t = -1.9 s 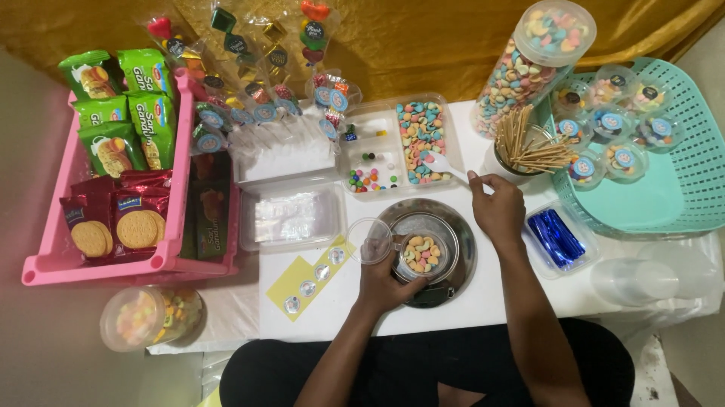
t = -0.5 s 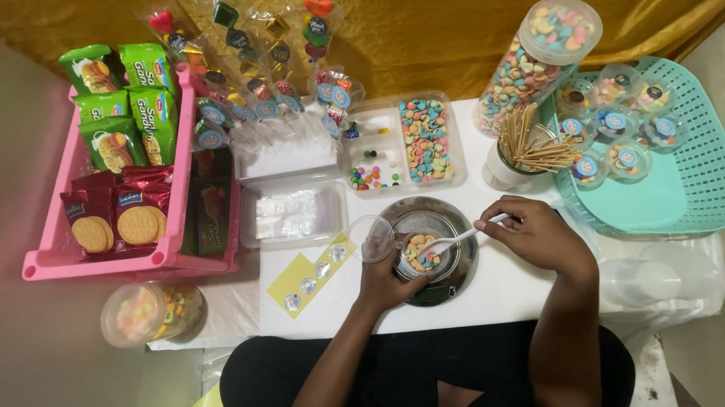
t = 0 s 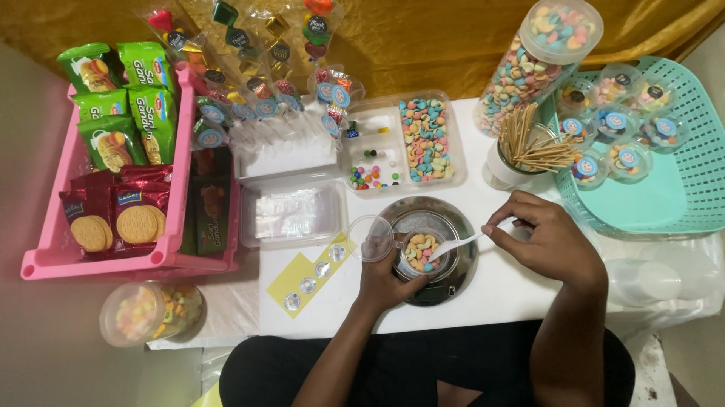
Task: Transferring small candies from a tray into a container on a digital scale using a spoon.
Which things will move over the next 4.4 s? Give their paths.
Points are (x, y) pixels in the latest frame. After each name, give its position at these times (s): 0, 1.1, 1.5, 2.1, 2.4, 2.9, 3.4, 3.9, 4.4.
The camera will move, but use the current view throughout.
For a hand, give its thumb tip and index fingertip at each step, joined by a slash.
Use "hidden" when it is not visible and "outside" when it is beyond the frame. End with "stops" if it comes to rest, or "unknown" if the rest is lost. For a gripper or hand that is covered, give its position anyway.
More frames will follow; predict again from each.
white plastic spoon: (467, 240) (463, 239) (465, 244) (463, 204) (458, 224) (469, 229) (465, 225) stops
right hand: (486, 231)/(489, 230) (485, 229)/(485, 228) (486, 229)/(491, 232) (485, 194)/(483, 193) (477, 216)/(478, 215) (489, 220)/(491, 219) (481, 218)/(481, 215) stops

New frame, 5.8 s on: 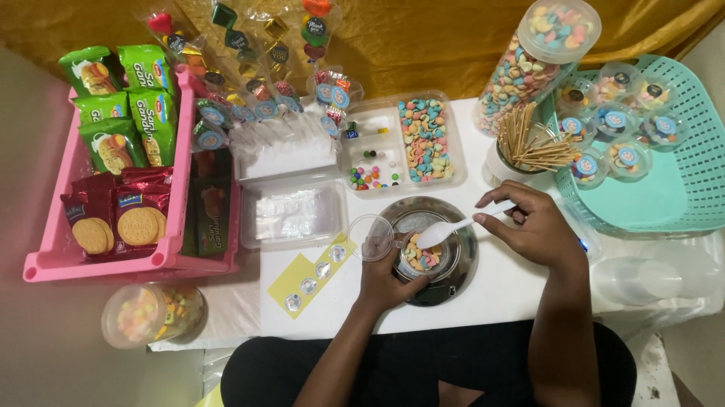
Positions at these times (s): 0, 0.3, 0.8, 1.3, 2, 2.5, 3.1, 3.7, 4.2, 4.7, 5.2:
white plastic spoon: (462, 224) (466, 171) (462, 162) (454, 159) (449, 138) (451, 155) (436, 159) (444, 161) (448, 162) (449, 156) (452, 168)
right hand: (479, 220)/(479, 209) (480, 178)/(483, 171) (472, 171)/(476, 164) (462, 170)/(462, 163) (456, 158)/(456, 148) (459, 169)/(457, 159) (447, 175)/(444, 162) (453, 175)/(452, 164) (460, 172)/(456, 166) (463, 169)/(459, 159) (464, 177)/(459, 169)

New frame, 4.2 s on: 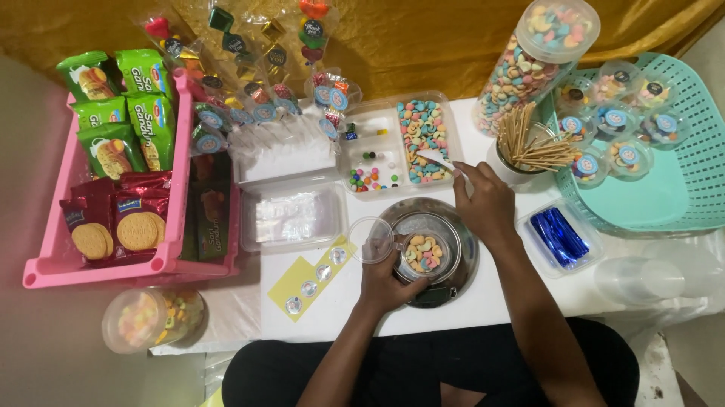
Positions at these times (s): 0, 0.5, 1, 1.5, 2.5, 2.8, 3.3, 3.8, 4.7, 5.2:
white plastic spoon: (445, 164) (447, 157) (449, 170) (457, 165) (453, 152) (444, 151) (446, 156) (449, 161) (475, 212) (456, 250)
small pale orange candy: hidden hidden hidden hidden hidden hidden hidden (434, 145) (439, 208) (430, 257)
right hand: (458, 174)/(454, 167) (461, 170)/(457, 161) (461, 179)/(456, 170) (466, 175)/(463, 169) (465, 166)/(461, 156) (457, 168)/(453, 156) (456, 170)/(453, 161) (460, 173)/(461, 172) (501, 207)/(493, 217) (476, 243)/(483, 244)

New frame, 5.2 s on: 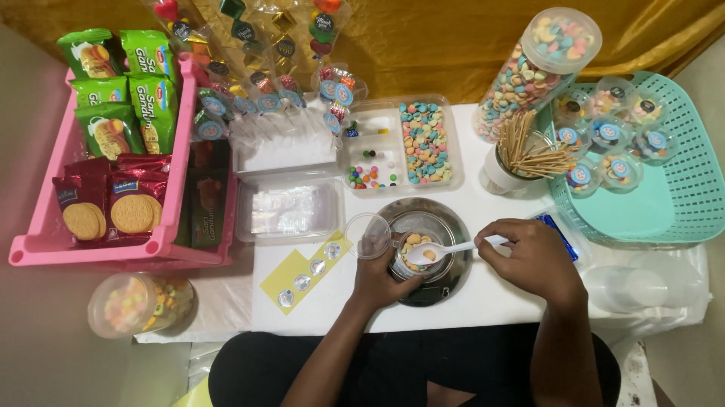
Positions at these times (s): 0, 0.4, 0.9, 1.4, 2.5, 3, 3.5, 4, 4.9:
white plastic spoon: (455, 249) (456, 248) (464, 247) (462, 248) (450, 169) (459, 170) (461, 171) (452, 174) (464, 207)
right hand: (476, 242)/(483, 244) (477, 242)/(479, 244) (489, 241)/(492, 242) (481, 242)/(484, 242) (464, 182)/(463, 179) (480, 180)/(472, 180) (483, 183)/(479, 182) (468, 186)/(467, 186) (503, 206)/(494, 208)

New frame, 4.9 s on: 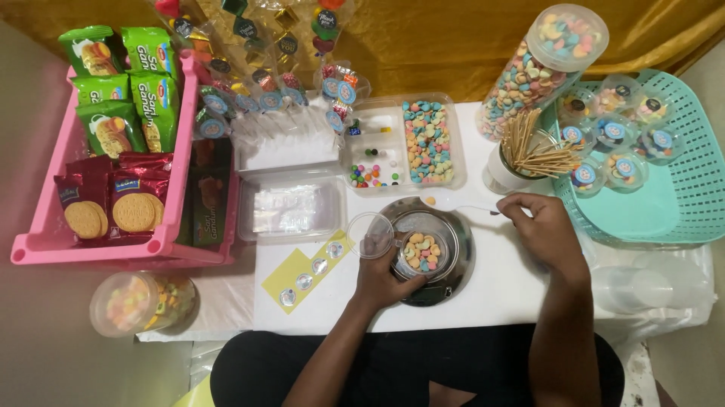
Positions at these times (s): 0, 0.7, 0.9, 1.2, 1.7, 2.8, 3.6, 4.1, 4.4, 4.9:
white plastic spoon: (467, 206) (450, 248) (450, 254) (444, 254) (448, 247) (472, 235) (451, 169) (465, 165) (459, 169) (457, 174)
small pale orange candy: (429, 200) (417, 246) hidden hidden hidden hidden hidden hidden hidden hidden
right hand: (506, 205)/(497, 208) (469, 250)/(469, 246) (464, 258)/(462, 250) (458, 263)/(449, 250) (471, 250)/(460, 246) (504, 237)/(488, 230) (466, 182)/(459, 174) (477, 183)/(475, 173) (467, 188)/(464, 180) (475, 183)/(467, 177)

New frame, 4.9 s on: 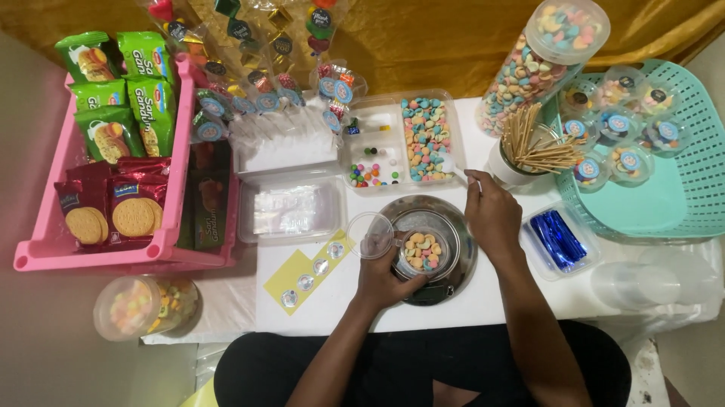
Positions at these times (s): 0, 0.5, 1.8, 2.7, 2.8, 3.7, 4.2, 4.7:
white plastic spoon: (458, 171) (468, 169) (477, 183) (467, 241) stops
small blue candy: hidden (445, 157) (440, 175) (430, 256) hidden hidden hidden hidden
right hand: (475, 180)/(468, 174) (492, 177)/(481, 170) (507, 187)/(502, 189) (497, 234)/(494, 234) (497, 237)/(492, 232) (494, 240)/(495, 236) (495, 241)/(496, 237) (496, 234)/(497, 232)

